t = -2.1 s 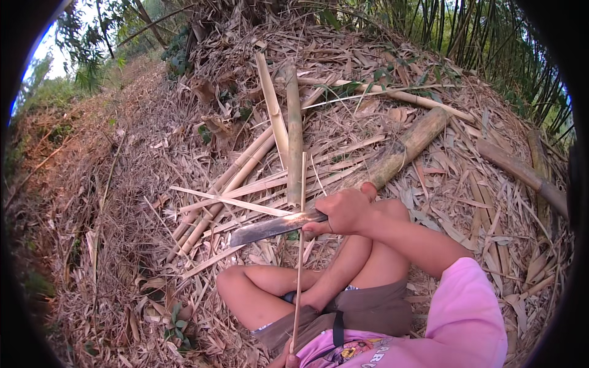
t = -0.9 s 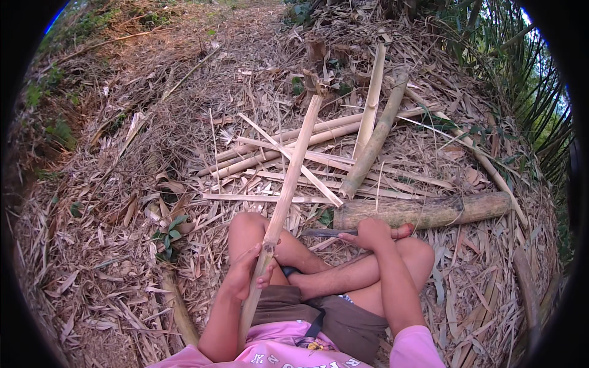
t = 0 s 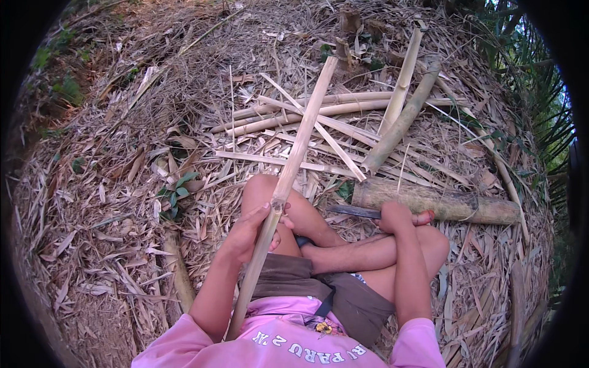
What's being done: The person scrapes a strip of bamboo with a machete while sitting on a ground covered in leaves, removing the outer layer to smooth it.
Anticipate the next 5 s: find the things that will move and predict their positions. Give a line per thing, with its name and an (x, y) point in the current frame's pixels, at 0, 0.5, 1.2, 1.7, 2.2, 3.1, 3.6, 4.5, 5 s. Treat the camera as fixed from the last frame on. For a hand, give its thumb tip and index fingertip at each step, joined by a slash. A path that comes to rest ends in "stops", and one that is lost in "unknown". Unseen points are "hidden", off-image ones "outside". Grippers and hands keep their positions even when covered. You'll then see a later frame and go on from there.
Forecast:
machete with a reddish handle: (368, 213) (381, 183) (304, 229) (317, 222) (324, 220) (296, 211) (315, 201) (251, 216) (287, 217)
long flat bamboo strip with a node: (278, 203) (291, 203) (325, 214) (325, 213) (332, 212) (296, 219) (283, 209) (208, 236) (277, 202)
left hand: (266, 204)/(286, 209) (283, 213)/(295, 213) (313, 243)/(316, 252) (312, 242)/(312, 252) (318, 237)/(318, 246) (292, 231)/(297, 237) (274, 278)/(271, 254) (60, 259)/(96, 276) (164, 200)/(213, 214)
right hand: (378, 222)/(386, 215) (387, 196)/(398, 193) (311, 241)/(340, 239) (315, 237)/(343, 238) (328, 232)/(356, 230) (299, 221)/(308, 220) (289, 208)/(289, 219) (228, 246)/(231, 249) (289, 237)/(294, 230)

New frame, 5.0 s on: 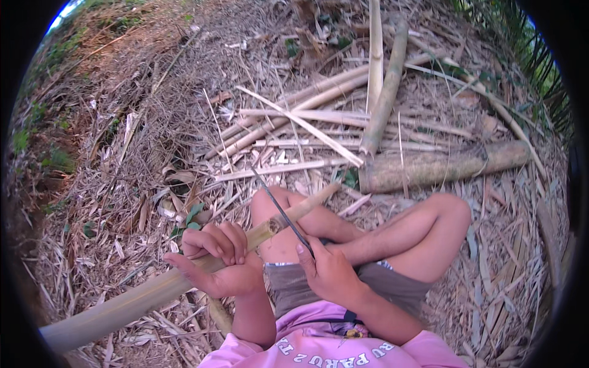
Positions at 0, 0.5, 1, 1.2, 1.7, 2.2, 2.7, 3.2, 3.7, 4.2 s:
machete with a reddish handle: (294, 229) (280, 249) (273, 248) (289, 229) (290, 230) (290, 233) (290, 234) (292, 233) (286, 256) (278, 263)
long flat bamboo strip with a node: (272, 226) (288, 235) (288, 225) (290, 227) (289, 228) (290, 231) (293, 231) (293, 232) (300, 227) (299, 225)
left hand: (164, 257)/(214, 256) (204, 286)/(246, 275) (171, 326)/(210, 297) (182, 335)/(223, 308) (179, 322)/(219, 301) (180, 321)/(219, 303) (187, 325)/(223, 305) (188, 325)/(225, 305) (193, 317)/(233, 308) (188, 313)/(229, 306)
right hand: (301, 249)/(305, 240) (297, 267)/(309, 265) (292, 267)/(301, 259) (303, 249)/(311, 245) (300, 259)/(307, 248) (302, 251)/(312, 246) (306, 249)/(314, 242) (303, 262)/(312, 253) (308, 270)/(320, 265) (305, 274)/(314, 265)

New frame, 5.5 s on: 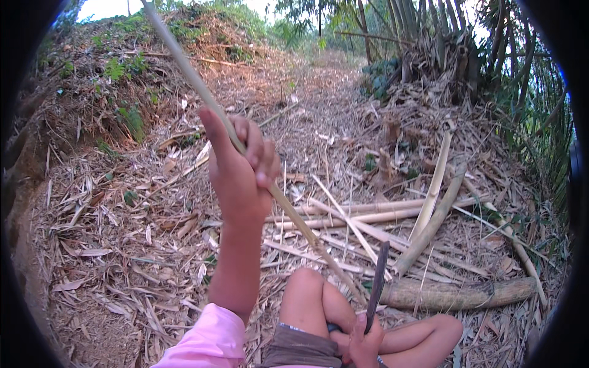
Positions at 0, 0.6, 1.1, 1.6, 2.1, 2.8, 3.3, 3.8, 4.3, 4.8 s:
machete with a reddish handle: (375, 296) (331, 303) (344, 307) (362, 314) (363, 297) (349, 316) (350, 320) (354, 320) (354, 317) (409, 282)
long flat bamboo strip with a node: (287, 207) (312, 189) (389, 223) (389, 225) (373, 290) (362, 313) (362, 316) (365, 317) (368, 312) (360, 320)
left hand: (200, 113)/(241, 136) (297, 33)/(334, 67) (386, 176)/(414, 216) (388, 231)/(389, 239) (366, 302)/(374, 305) (355, 327)/(352, 335) (353, 331)/(352, 340) (353, 332)/(352, 344) (356, 327)/(353, 340) (352, 332)/(361, 333)
right hand: (352, 318)/(360, 316) (294, 328)/(312, 322) (309, 320)/(326, 314) (342, 329)/(335, 330) (371, 310)/(383, 306) (354, 326)/(377, 325) (353, 330)/(379, 326) (356, 330)/(383, 325) (355, 326)/(381, 325) (417, 294)/(425, 300)

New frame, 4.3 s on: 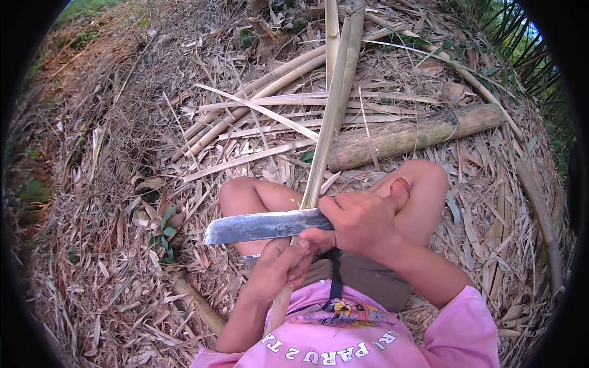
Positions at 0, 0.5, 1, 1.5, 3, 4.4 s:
machete with a reddish handle: (294, 223) (341, 142) (300, 209) (357, 138) (377, 112) (274, 237)
long flat bamboo strip with a node: (307, 208) (306, 222) (303, 231) (297, 260) (272, 240) (291, 217)
left hand: (304, 237)/(313, 252) (303, 245)/(318, 235) (305, 246)/(313, 245) (297, 280)/(303, 278) (261, 249)/(279, 258) (284, 235)/(295, 234)
right hand: (303, 235)/(337, 215) (361, 154)/(376, 156) (313, 219)/(344, 198) (373, 147)/(390, 149) (389, 118)/(402, 131) (289, 250)/(316, 222)

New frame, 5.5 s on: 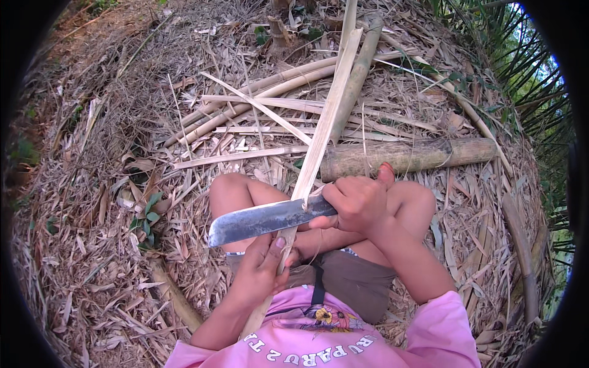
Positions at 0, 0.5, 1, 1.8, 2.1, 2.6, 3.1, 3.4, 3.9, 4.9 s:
machete with a reddish handle: (296, 213) (331, 183) (307, 175) (353, 123) (387, 119) (340, 140) (398, 111) (380, 133) (388, 126) (320, 177)
long flat bamboo strip with a node: (289, 232) (277, 246) (267, 240) (279, 258) (267, 281) (268, 262) (252, 253) (267, 233) (273, 234) (280, 252)
left hand: (282, 239)/(293, 237) (271, 251)/(280, 253) (262, 241)/(272, 243) (272, 268)/(281, 263) (257, 296)/(264, 288) (258, 277)/(265, 271) (240, 270)/(247, 270) (258, 245)/(268, 246) (279, 242)/(277, 244) (285, 253)/(288, 263)
right hand: (308, 223)/(337, 200) (342, 188)/(365, 173) (318, 191)/(335, 194) (355, 143)/(375, 137) (388, 136)/(403, 134) (354, 147)/(371, 149) (404, 118)/(410, 140) (387, 141)/(398, 154) (391, 139)/(401, 150) (320, 203)/(344, 194)

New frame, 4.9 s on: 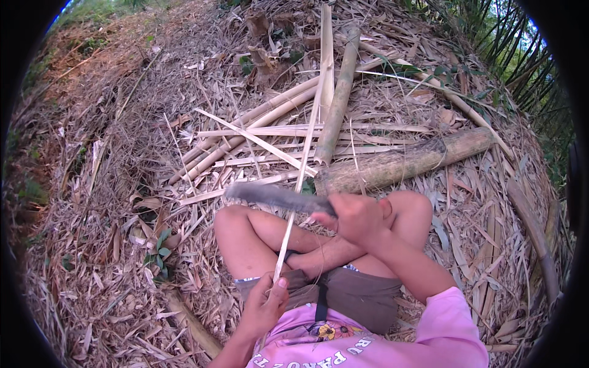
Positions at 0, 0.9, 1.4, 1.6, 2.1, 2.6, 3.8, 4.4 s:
machete with a reddish handle: (306, 203) (333, 155) (307, 184) (366, 108) (323, 166) (296, 219) (315, 182) (310, 211)
long flat bamboo strip with a node: (277, 276) (276, 294) (270, 297) (275, 309) (269, 276) (279, 269) (279, 289) (278, 295)
left hand: (281, 277)/(287, 286) (280, 301)/(278, 311) (272, 311)/(271, 316) (270, 327)/(269, 323) (276, 283)/(272, 283) (284, 278)/(285, 279) (286, 301)/(289, 296) (282, 311)/(284, 309)
right hand: (308, 227)/(332, 215) (338, 171)/(358, 171) (324, 176)/(348, 169) (370, 120)/(382, 134) (334, 179)/(352, 181) (302, 237)/(327, 224) (319, 206)/(343, 200) (327, 190)/(347, 184)

